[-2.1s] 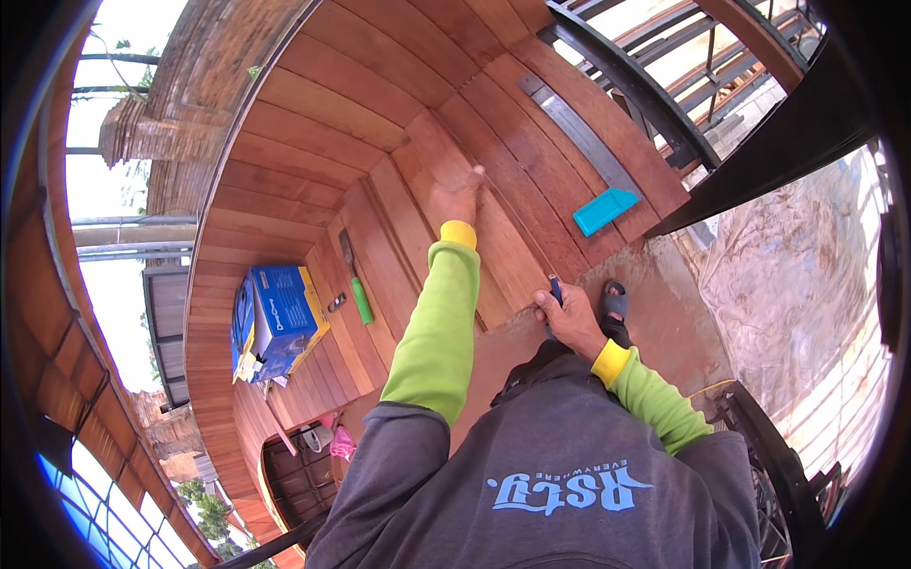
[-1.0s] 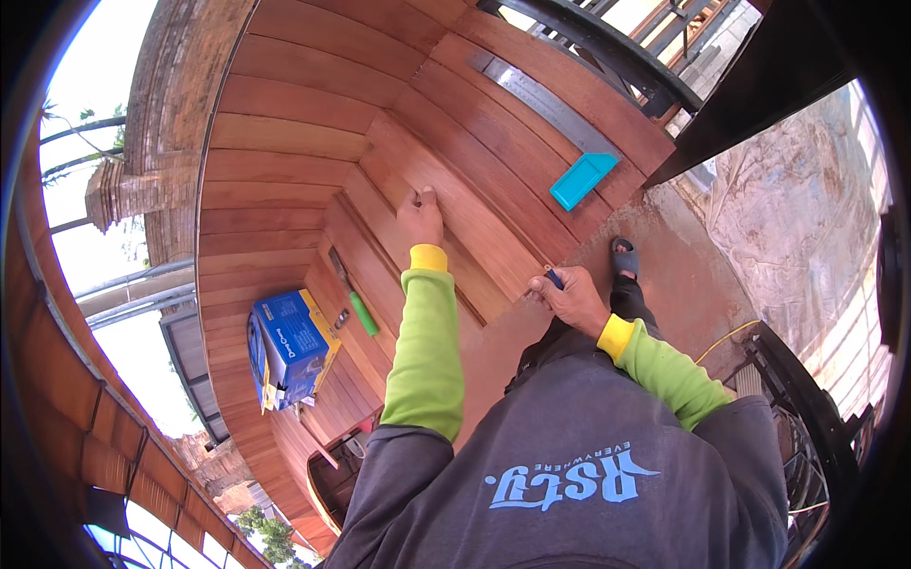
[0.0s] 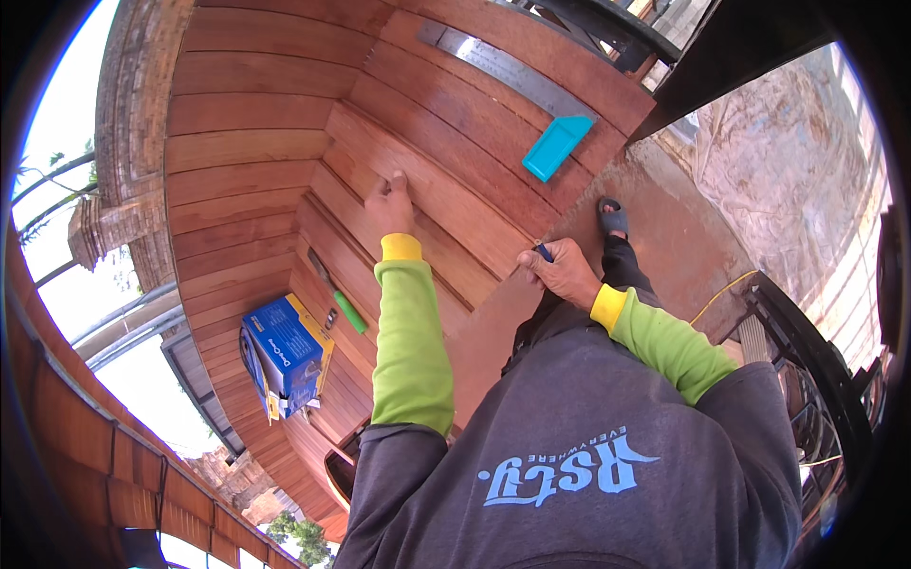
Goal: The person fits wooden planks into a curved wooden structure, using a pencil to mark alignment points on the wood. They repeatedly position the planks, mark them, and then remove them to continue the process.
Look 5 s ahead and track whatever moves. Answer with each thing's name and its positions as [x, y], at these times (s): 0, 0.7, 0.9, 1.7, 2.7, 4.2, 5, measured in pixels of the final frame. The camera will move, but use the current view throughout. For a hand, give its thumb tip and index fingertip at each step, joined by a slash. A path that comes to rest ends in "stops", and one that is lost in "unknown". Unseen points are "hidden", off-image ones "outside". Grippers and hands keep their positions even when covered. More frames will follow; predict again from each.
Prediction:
blue pencil: [544, 252] [544, 250] [544, 250] [543, 250] [548, 249] [570, 233] [422, 99]
left hand: [397, 172]/[396, 176] [398, 172]/[392, 173] [400, 171]/[396, 171] [405, 168]/[399, 172] [408, 168]/[398, 169] [401, 149]/[396, 167] [404, 152]/[401, 171]
right hand: [518, 254]/[530, 277] [518, 254]/[530, 276] [518, 253]/[530, 275] [520, 252]/[530, 276] [524, 250]/[534, 273] [545, 244]/[549, 255] [404, 83]/[413, 101]

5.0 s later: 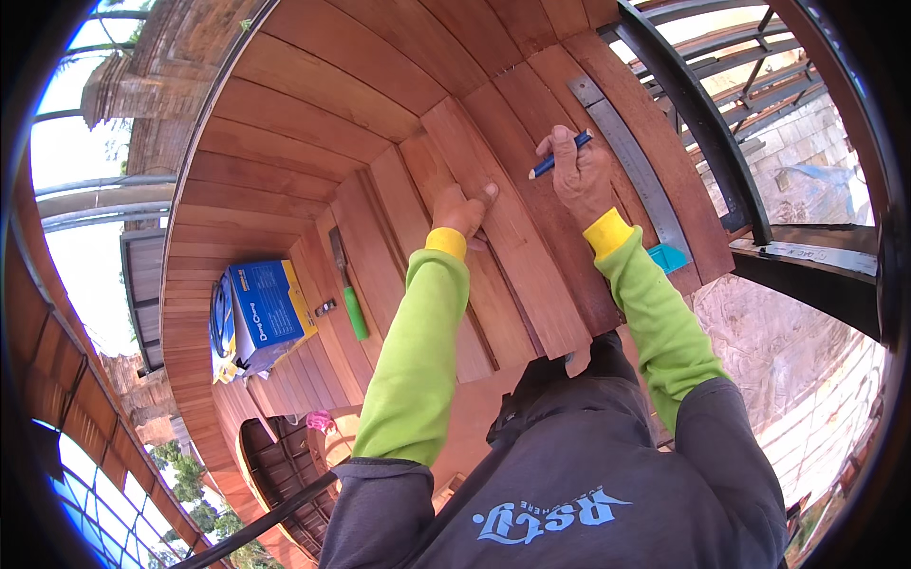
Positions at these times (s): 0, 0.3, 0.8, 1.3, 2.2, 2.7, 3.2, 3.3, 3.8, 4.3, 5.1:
blue pencil: [559, 155] [482, 92] [476, 92] [470, 85] [536, 188] [462, 77] [515, 148] [543, 192] [611, 327] [564, 242] [601, 317]
right hand: [556, 132]/[544, 148] [482, 90]/[476, 92] [472, 93]/[469, 90] [465, 91]/[468, 93] [530, 189]/[537, 196] [456, 79]/[469, 89] [509, 146]/[517, 157] [535, 193]/[539, 200] [603, 331]/[598, 329] [558, 254]/[559, 251] [590, 313]/[587, 305]

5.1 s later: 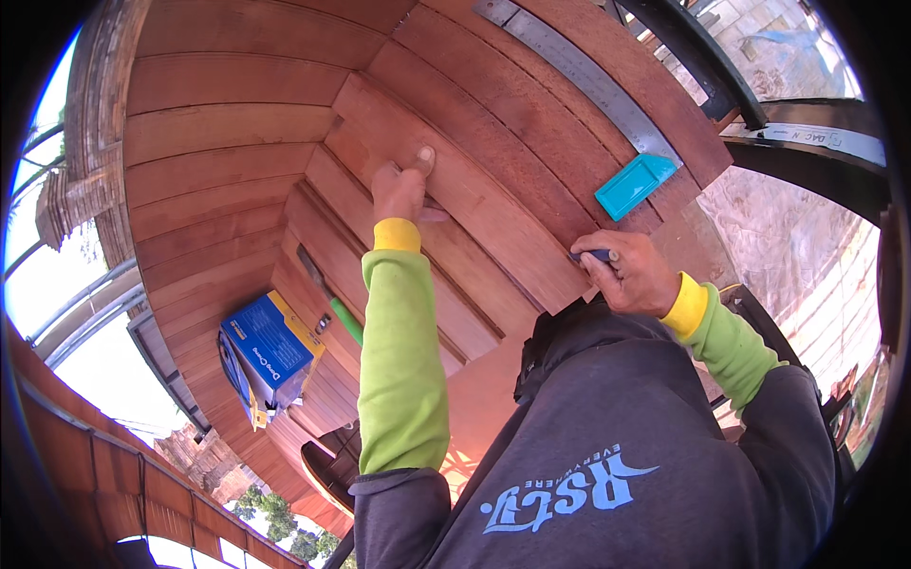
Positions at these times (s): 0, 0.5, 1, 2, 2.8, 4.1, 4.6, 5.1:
blue pencil: [594, 256] [456, 113] [492, 153] [358, 50] [362, 46] [678, 282] [632, 264] [620, 246]
reddish wooden plank: [465, 186] [467, 186] [462, 183] [462, 182] [460, 182] [470, 182] [465, 227] [477, 235]
left hand: [430, 146]/[418, 166] [435, 147]/[426, 166] [433, 148]/[423, 164] [436, 149]/[426, 162] [437, 145]/[428, 161] [460, 129]/[412, 154] [449, 178]/[433, 195] [466, 184]/[426, 197]
right hand: [580, 255]/[574, 246] [454, 129]/[455, 126] [487, 160]/[486, 158] [354, 58]/[368, 59] [352, 54]/[376, 56] [674, 275]/[661, 273] [628, 260]/[620, 266] [596, 247]/[594, 257]

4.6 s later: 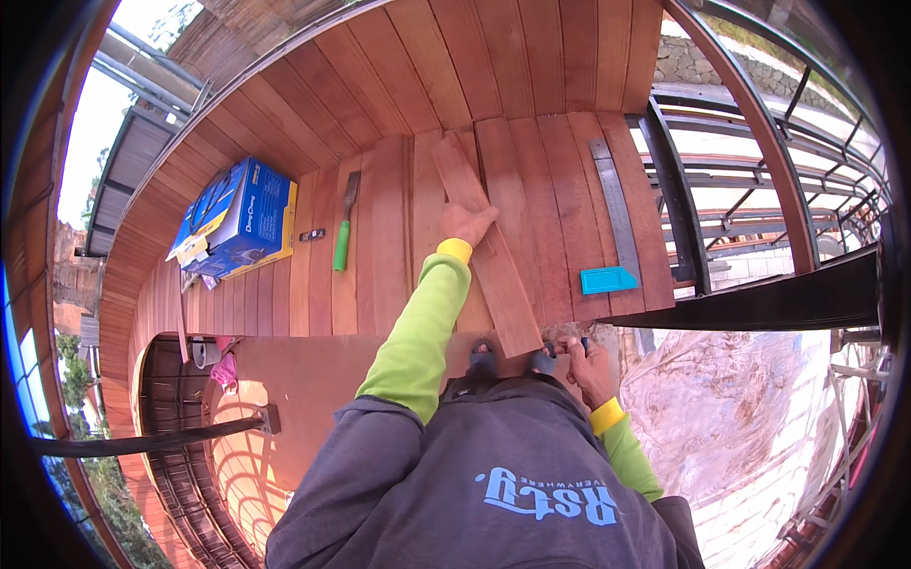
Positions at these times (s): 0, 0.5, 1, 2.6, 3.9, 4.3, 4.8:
blue pencil: [572, 346] [572, 328] [606, 327] [391, 413] [259, 347] [242, 332] [225, 348]
reddish wooden plank: [487, 245] [493, 252] [492, 251] [511, 222] stops
reddish wooden plank: [508, 213] [519, 218] [542, 221] [284, 311] [204, 353] [179, 322] [180, 307]
left hand: [497, 214]/[473, 220] [505, 224]/[470, 215] [501, 221]/[468, 217] [255, 370]/[279, 343] [232, 365]/[221, 373] [202, 342]/[188, 343] [197, 326]/[185, 328]
right hand: [572, 339]/[561, 345] [556, 317]/[548, 326] [595, 311]/[590, 327] [375, 412]/[374, 408] [252, 353]/[257, 352] [236, 335]/[241, 333] [221, 347]/[226, 345]

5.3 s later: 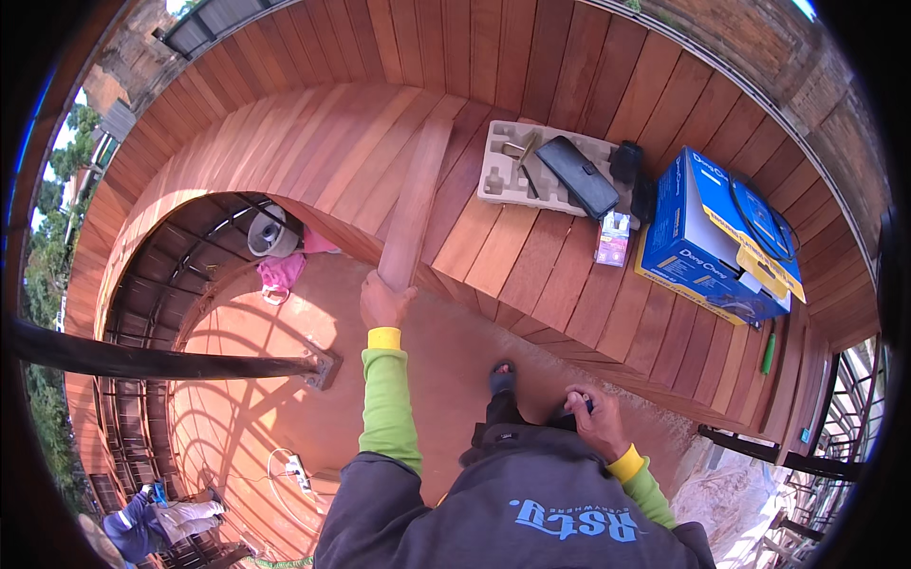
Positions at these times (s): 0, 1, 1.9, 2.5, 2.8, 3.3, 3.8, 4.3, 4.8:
blue pencil: [587, 404] hidden [743, 512] hidden hidden hidden hidden hidden hidden
right hand: [573, 396]/[571, 392] [684, 493]/[679, 490] [746, 503]/[742, 500] [765, 447]/[760, 444] [767, 451]/[762, 447] [763, 463]/[759, 458] [756, 459]/[752, 454] [746, 449]/[742, 443] [739, 445]/[736, 438]

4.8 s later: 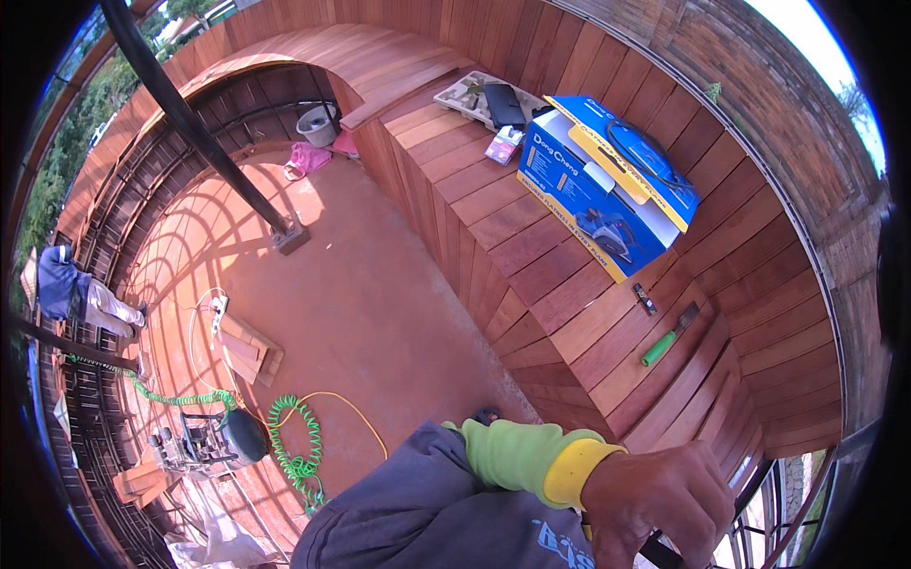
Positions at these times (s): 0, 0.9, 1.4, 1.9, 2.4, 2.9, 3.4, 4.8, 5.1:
blue pencil: hidden hidden hidden hidden hidden hidden [597, 488] [631, 523] [631, 522]
reddish wooden plank: [719, 410] [719, 410] [719, 410] [719, 410] [719, 410] [719, 410] [719, 410] [732, 495] [723, 490]
left hand: outside outside outside outside/[683, 567] outside/[691, 555] outside/[701, 529] [645, 473]/[637, 469] [658, 472]/[647, 466] [652, 485]/[643, 474]
right hand: [579, 421]/[581, 415] [567, 406]/[570, 400] [568, 410]/[572, 402] [573, 412]/[576, 405] [572, 412]/[577, 405] [581, 423]/[587, 416] [594, 479]/[600, 473] [634, 516]/[622, 514] [631, 517]/[623, 514]

